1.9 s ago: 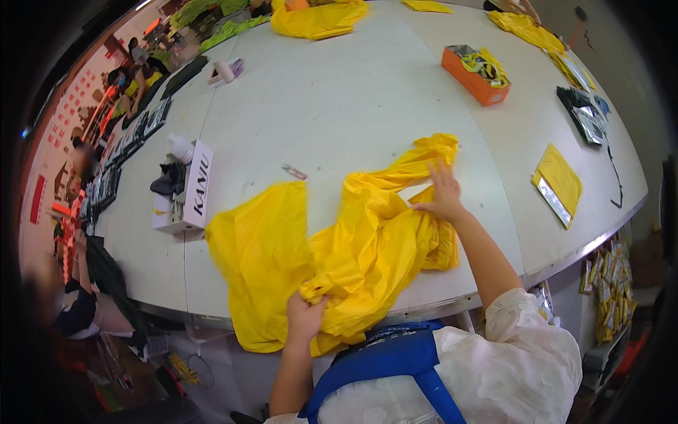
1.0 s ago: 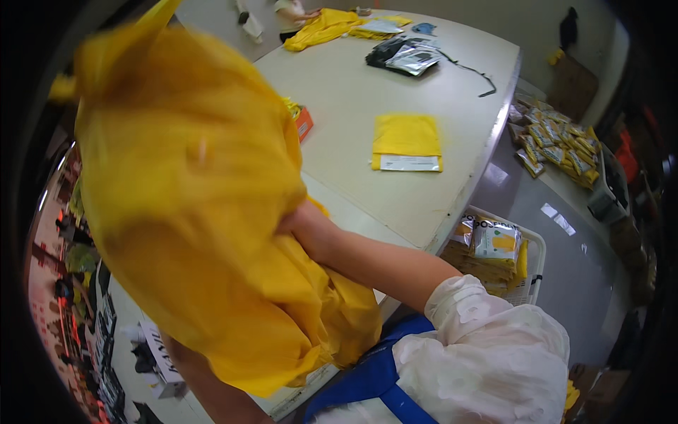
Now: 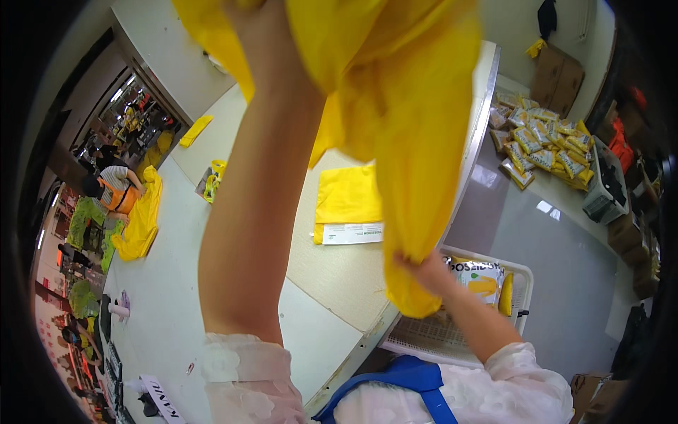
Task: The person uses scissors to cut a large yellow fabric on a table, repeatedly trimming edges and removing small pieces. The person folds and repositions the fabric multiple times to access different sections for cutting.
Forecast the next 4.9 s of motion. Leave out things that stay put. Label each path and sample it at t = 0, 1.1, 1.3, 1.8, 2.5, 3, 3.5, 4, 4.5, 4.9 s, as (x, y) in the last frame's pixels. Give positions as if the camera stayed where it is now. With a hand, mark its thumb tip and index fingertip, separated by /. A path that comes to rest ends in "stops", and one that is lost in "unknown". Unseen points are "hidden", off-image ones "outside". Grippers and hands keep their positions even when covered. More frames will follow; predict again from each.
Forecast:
yellow rain garment: (392, 85) (377, 149) (388, 138) (382, 133) (382, 133) hidden hidden hidden hidden hidden
flat yellow pouch with white label: (349, 205) (360, 202) (382, 186) (391, 180) hidden hidden hidden hidden hidden hidden
left hand: outside (383, 244)/(366, 225) (411, 230)/(400, 207) (352, 311)/(343, 292) (352, 419)/(332, 419) (439, 421)/(444, 422) (479, 393)/(481, 389) (491, 412)/(488, 410) (494, 415)/(492, 413) outside
right hand: (398, 260)/(400, 232) (401, 199)/(391, 179) (429, 170)/(419, 155) (388, 252)/(386, 228) (285, 396)/(266, 392) outside (246, 409)/(234, 418) (239, 399)/(221, 407) (238, 401)/(219, 407) outside

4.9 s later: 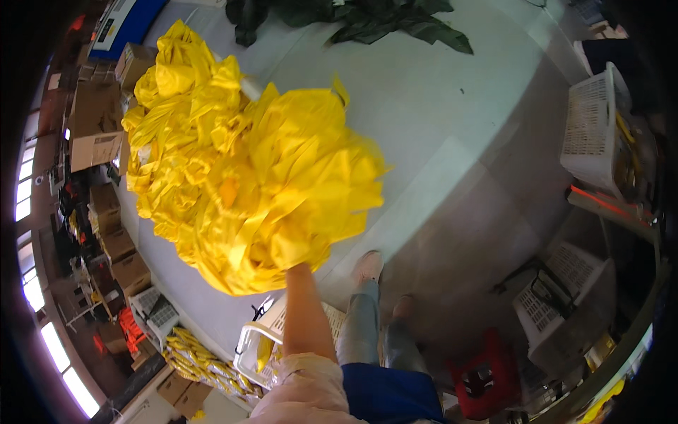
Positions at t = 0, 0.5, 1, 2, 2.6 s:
large heap of bundled yellow garments: (249, 170) (229, 150) (237, 145) (286, 145) (289, 145)
left hand: (281, 229)/(286, 223) (347, 228)/(355, 225) (296, 226)/(264, 199) (312, 222)/(288, 196) (307, 222)/(288, 197)
right hand: (565, 404)/(587, 405) (564, 323)/(587, 308) (343, 192)/(338, 189) (327, 188)/(328, 182) (329, 216)/(330, 204)

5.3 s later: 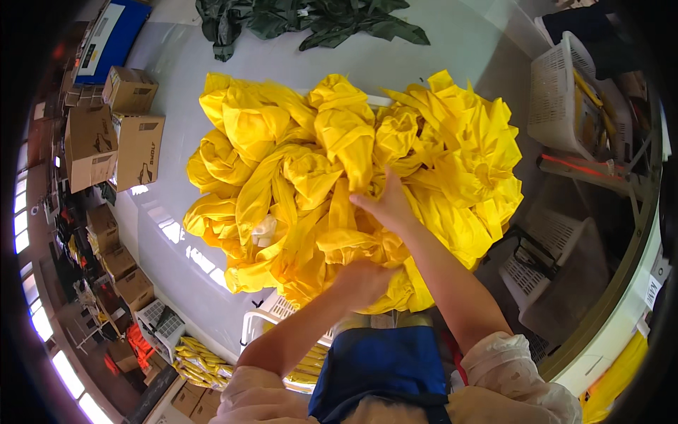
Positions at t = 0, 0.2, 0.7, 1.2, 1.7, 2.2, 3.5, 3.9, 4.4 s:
yellow fabric tie strip: hidden hidden hidden hidden hidden hidden (340, 203) (338, 210) (364, 218)
left hand: (379, 269)/(385, 250) (348, 198)/(343, 178) (302, 183)/(309, 167) (328, 186)/(332, 184) (321, 200)/(328, 186) (324, 204)/(329, 187) (330, 205)/(326, 194) (332, 220)/(324, 227) (349, 193)/(342, 190)
right hand: (360, 190)/(392, 163) (355, 176)/(377, 154) (380, 247)/(372, 246) (373, 253)/(365, 248) (371, 256)/(364, 250) (374, 257)/(363, 251) (366, 216)/(370, 208) (354, 213)/(360, 188) (346, 223)/(351, 225)

